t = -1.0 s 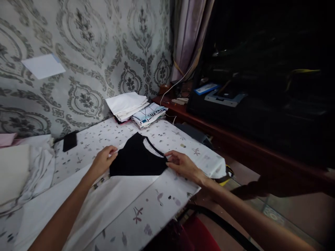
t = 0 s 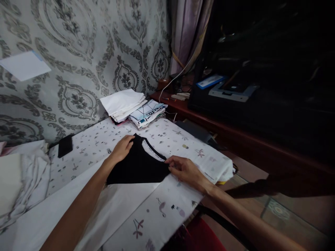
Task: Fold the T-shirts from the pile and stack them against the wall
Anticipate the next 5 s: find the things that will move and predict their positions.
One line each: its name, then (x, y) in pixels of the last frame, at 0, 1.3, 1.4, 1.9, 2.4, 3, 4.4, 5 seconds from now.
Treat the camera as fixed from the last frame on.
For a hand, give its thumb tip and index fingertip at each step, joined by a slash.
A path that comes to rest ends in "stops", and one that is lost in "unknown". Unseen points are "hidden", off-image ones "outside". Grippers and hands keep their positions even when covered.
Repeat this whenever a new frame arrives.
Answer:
white and black T-shirt: (107, 187) (101, 203) (100, 204) (97, 204) (106, 197) stops
left hand: (132, 143)/(135, 139) (156, 199)/(159, 174) (158, 204)/(161, 176) (144, 176)/(148, 164) (108, 166)/(109, 154) (77, 190)/(78, 175) (97, 208)/(102, 187) (97, 207)/(102, 187)
right hand: (169, 169)/(165, 165) (172, 170)/(165, 163) (172, 170)/(165, 163) (155, 151)/(151, 151) (131, 142)/(129, 139) (131, 142)/(130, 139) (126, 158)/(126, 158) (128, 152)/(125, 151)

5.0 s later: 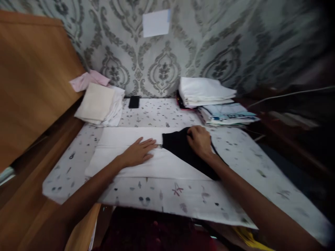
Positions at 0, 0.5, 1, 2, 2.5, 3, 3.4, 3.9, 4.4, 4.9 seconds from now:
left hand: (152, 155)/(157, 146) (116, 148)/(118, 138) (105, 154)/(108, 146) (92, 154)/(92, 149) (92, 155)/(92, 148) (94, 155)/(97, 152) (93, 154)/(96, 150) (110, 163)/(112, 149) (98, 151)/(99, 140) (99, 140)/(96, 142)
right hand: (188, 135)/(185, 133) (172, 145)/(171, 139) (150, 166)/(146, 158) (148, 172)/(144, 156) (147, 175)/(143, 157) (148, 176)/(142, 162) (148, 177)/(142, 160) (146, 187)/(139, 172) (146, 178)/(142, 166) (116, 166)/(112, 157)

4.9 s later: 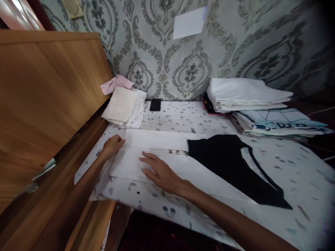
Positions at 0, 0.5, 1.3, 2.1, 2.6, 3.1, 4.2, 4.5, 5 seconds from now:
white and black T-shirt: (183, 159) (185, 160) (197, 161) (200, 160) (199, 162) (201, 159) (197, 164) stops
left hand: (124, 140)/(121, 142) (126, 141)/(121, 145) (184, 142)/(182, 143) (186, 146)/(186, 139) (185, 148)/(185, 148) (190, 172)/(185, 171) (160, 130)/(161, 130) (161, 130)/(162, 130) (160, 129)/(162, 126)
right hand: (143, 170)/(139, 159) (144, 148)/(144, 147) (187, 135)/(174, 135) (195, 131)/(181, 129) (214, 133)/(209, 132) (200, 162)/(196, 157) (176, 179)/(176, 175) (162, 182)/(158, 185) (158, 182)/(155, 183)

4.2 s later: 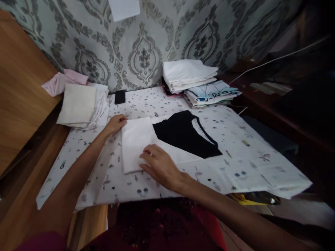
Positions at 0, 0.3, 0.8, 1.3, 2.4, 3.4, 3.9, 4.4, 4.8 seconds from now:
left hand: (126, 122)/(127, 122) (126, 122)/(127, 121) (124, 121)/(126, 118) (126, 122)/(128, 121) (148, 116)/(148, 118) (147, 115)/(145, 116) (146, 117)/(147, 117) (146, 131)/(146, 122) (143, 146)/(145, 138)
right hand: (142, 162)/(142, 159) (132, 170)/(130, 174) (128, 171)/(127, 173) (129, 167)/(129, 168) (154, 146)/(150, 147) (145, 122)/(146, 109) (152, 121)/(152, 112) (158, 138)/(159, 143) (159, 143)/(157, 145)

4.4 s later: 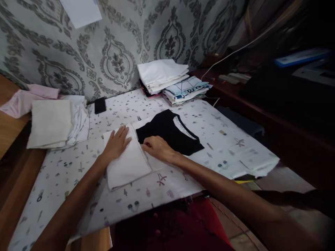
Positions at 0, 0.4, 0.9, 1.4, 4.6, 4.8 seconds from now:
white and black T-shirt: (147, 145) (146, 148) (146, 148) (144, 149) (170, 136) (171, 140)
left hand: (129, 139)/(129, 129) (126, 157)/(128, 147) (106, 201)/(118, 189) (99, 209)/(111, 197) (188, 129)/(179, 118) (179, 124)/(177, 118)
right hand: (141, 144)/(144, 149) (143, 149)/(142, 151) (127, 166)/(123, 155) (128, 167)/(124, 155) (187, 106)/(181, 107) (187, 111)/(178, 110)

